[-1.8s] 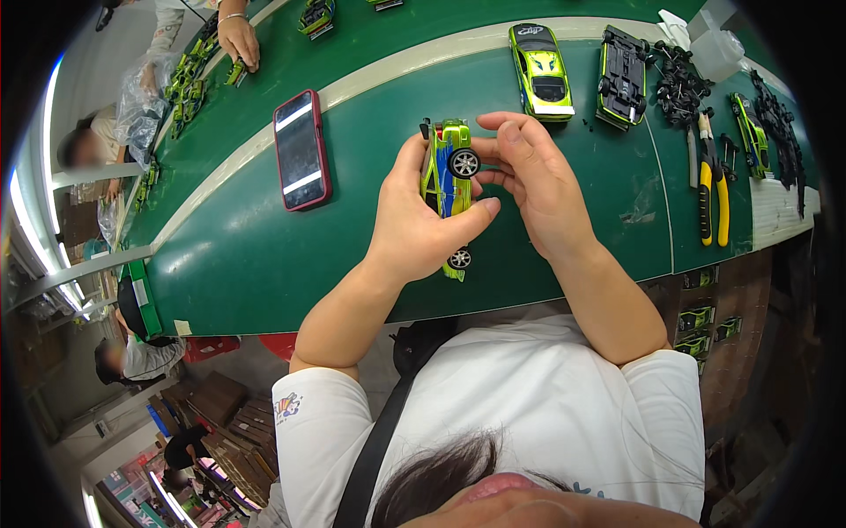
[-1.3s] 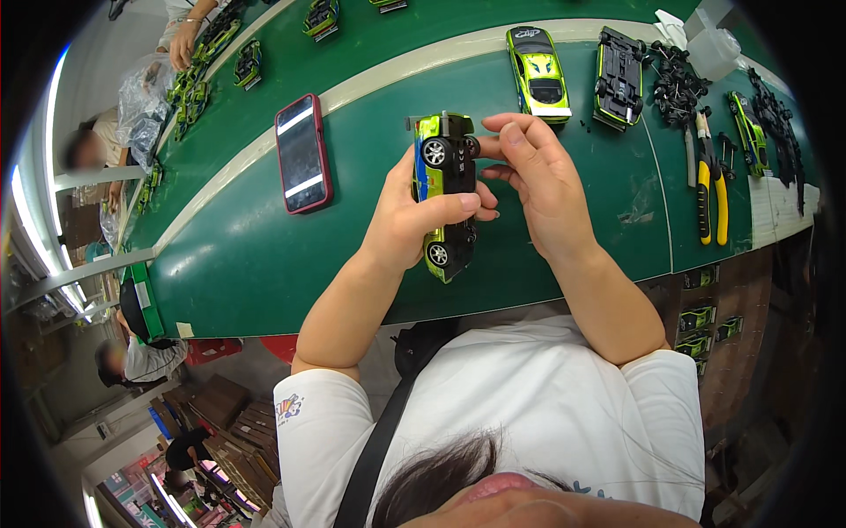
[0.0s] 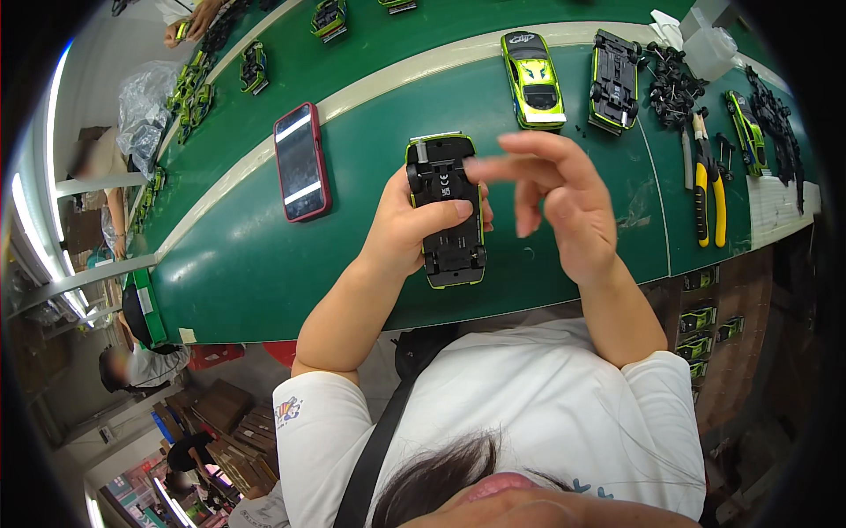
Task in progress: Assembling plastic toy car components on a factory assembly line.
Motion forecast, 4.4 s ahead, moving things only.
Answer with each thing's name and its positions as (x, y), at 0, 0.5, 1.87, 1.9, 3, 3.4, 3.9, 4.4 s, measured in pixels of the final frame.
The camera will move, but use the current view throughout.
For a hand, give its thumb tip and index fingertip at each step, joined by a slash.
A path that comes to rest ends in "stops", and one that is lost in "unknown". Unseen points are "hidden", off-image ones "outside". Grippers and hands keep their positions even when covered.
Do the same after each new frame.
lime green toy car with wheels and black chassis: (447, 211) (446, 206) (444, 175) (444, 174) (464, 175) (471, 170) stops
left hand: (465, 206)/(468, 169) (473, 207)/(466, 161) (458, 188)/(390, 115) (455, 186)/(386, 116) (468, 193)/(406, 114) (471, 190)/(417, 111) (474, 206)/(419, 113) (475, 206)/(424, 112)
right hand: (573, 172)/(505, 137) (511, 193)/(511, 141) (434, 222)/(487, 148) (433, 218)/(487, 146) (457, 211)/(501, 155) stops

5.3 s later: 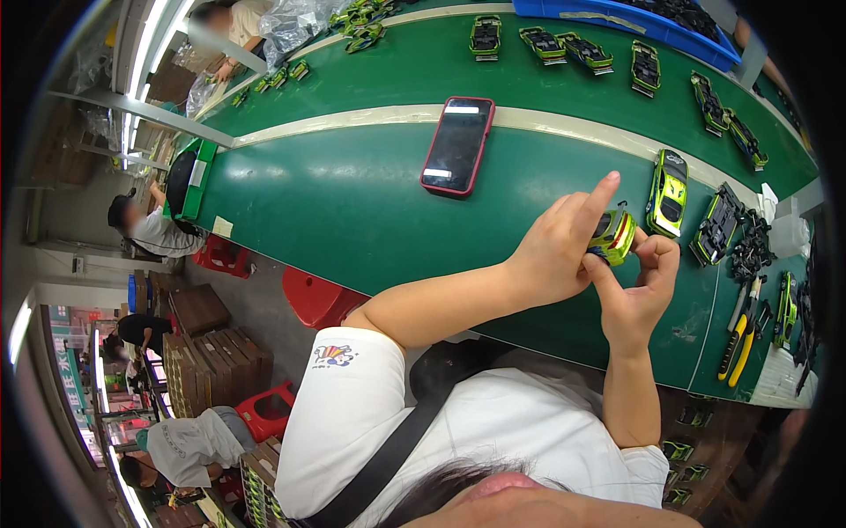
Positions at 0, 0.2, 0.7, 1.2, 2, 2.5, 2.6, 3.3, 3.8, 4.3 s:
lime green toy car with wheels and black chassis: (612, 236) (618, 237) (613, 234) (603, 232) (574, 241) (575, 246) (575, 244) (586, 229) stops
left hand: (590, 252)/(608, 172) (596, 254)/(614, 174) (594, 260)/(611, 170) (584, 253)/(594, 163) (600, 244)/(597, 179) (597, 253)/(601, 187) (597, 252)/(603, 187) (579, 242)/(587, 169) (576, 234)/(580, 164) (576, 232)/(588, 169)
right hand: (586, 257)/(637, 247) (589, 260)/(636, 246) (593, 256)/(639, 241) (582, 252)/(628, 236) (644, 286)/(660, 227) (677, 283)/(648, 217) (680, 286)/(650, 231) (563, 260)/(626, 207) (562, 260)/(623, 214) (562, 259)/(627, 217)

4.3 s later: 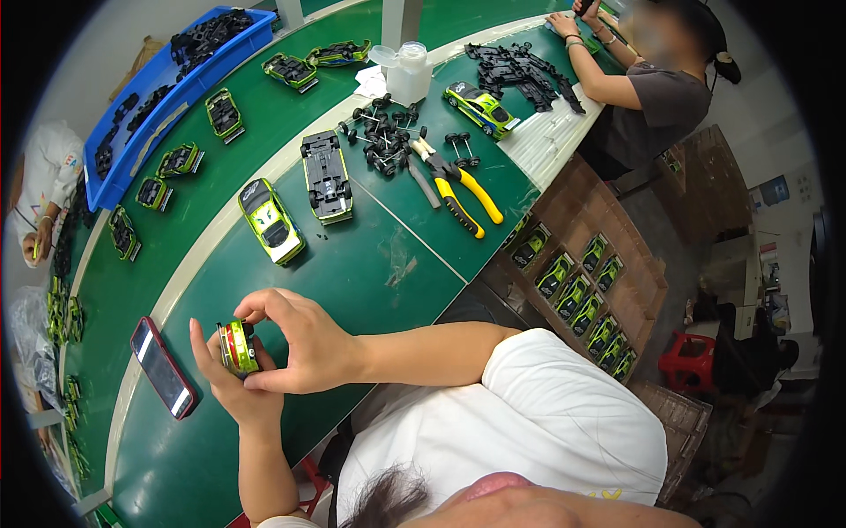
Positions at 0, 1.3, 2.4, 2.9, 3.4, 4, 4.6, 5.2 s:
left hand: (248, 346)/(191, 320) (256, 344)/(202, 319) (256, 343)/(198, 318) (251, 344)/(203, 315) (255, 344)/(200, 321) (261, 341)/(218, 312) (272, 345)/(235, 317) (277, 336)/(240, 312)
right hand: (254, 382)/(241, 308) (257, 385)/(243, 305) (251, 378)/(241, 304) (249, 380)/(240, 306) (248, 377)/(241, 301) (252, 377)/(247, 300) (259, 378)/(248, 303) (262, 362)/(257, 295)

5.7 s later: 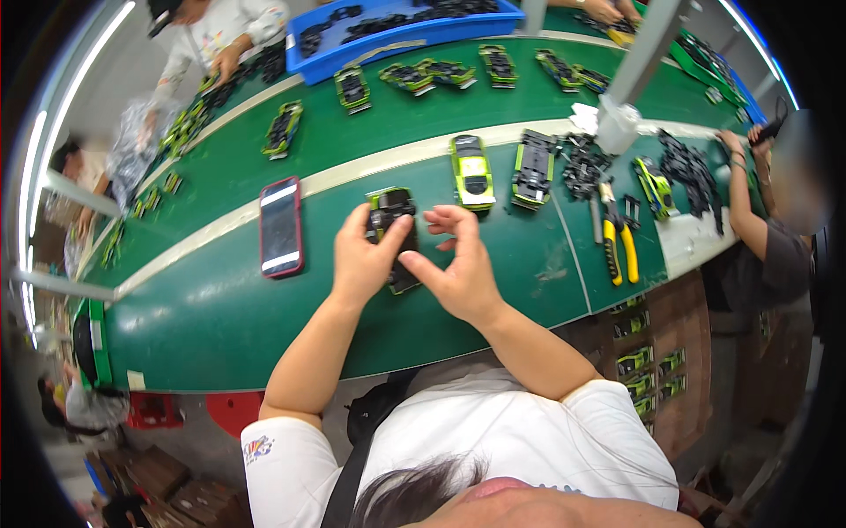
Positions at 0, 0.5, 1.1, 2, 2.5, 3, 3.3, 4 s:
left hand: (403, 218)/(388, 213) (380, 206)/(362, 209) (342, 188)/(342, 217) (314, 186)/(332, 206) (315, 186)/(328, 203) (309, 188)/(328, 203) (309, 189)/(328, 205) (328, 193)/(345, 209)
right hand: (404, 260)/(439, 210) (439, 251)/(459, 210) (666, 91)/(658, 99) (662, 91)/(646, 97) (662, 92)/(644, 97) (661, 87)/(640, 95) (656, 67)/(636, 82) (609, 63)/(612, 69)

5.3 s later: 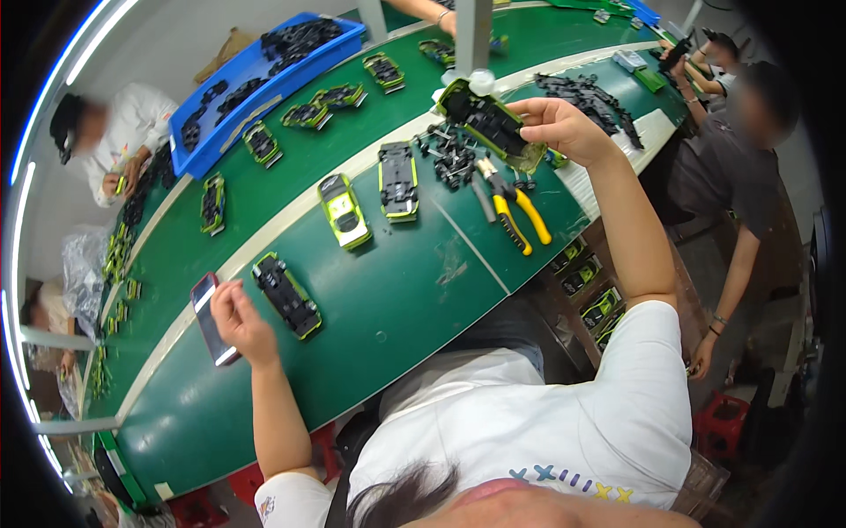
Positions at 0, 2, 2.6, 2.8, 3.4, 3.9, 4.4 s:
lime green toy car body shell with black interior: (489, 125) (296, 281) (325, 273) (328, 291) (325, 339) (327, 342) (286, 383)
left hand: (233, 289)/(236, 282) (281, 282)/(287, 259) (249, 290)/(246, 276) (162, 320)/(156, 320) (171, 416)/(171, 438) stops
right hand: (520, 132)/(496, 111) (324, 287)/(320, 296) (330, 287)/(326, 287) (331, 295)/(332, 299) (333, 350)/(328, 345) (329, 353)/(334, 354) (276, 382)/(298, 392)

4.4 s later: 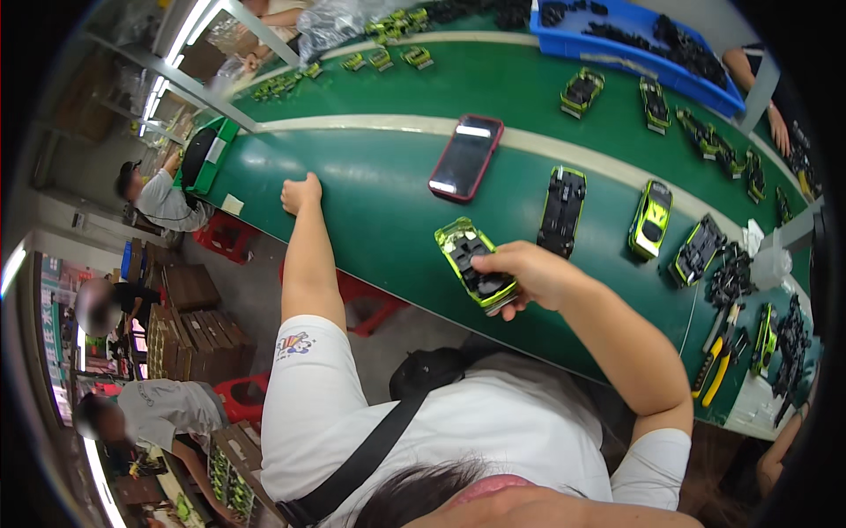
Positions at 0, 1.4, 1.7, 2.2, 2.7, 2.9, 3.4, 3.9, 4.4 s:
lime green toy car body shell with black interior: (476, 267) (469, 258) (473, 256) (470, 265) (472, 274) (480, 267) (462, 248) (394, 209) (365, 216)
left hand: (303, 175)/(283, 184) (257, 196)/(259, 198) (254, 192)/(256, 195) (247, 187)/(248, 190) (228, 193)/(236, 197) (223, 198)/(236, 195) (214, 206)/(230, 195) (215, 201)/(231, 190) (222, 197)/(239, 186)
right hand: (471, 258)/(474, 283) (462, 266)/(472, 271) (463, 264)/(481, 255) (464, 289)/(485, 260) (478, 292)/(488, 261) (485, 289)/(491, 253) (471, 273)/(478, 230) (403, 186)/(408, 191) (372, 213)/(379, 203)

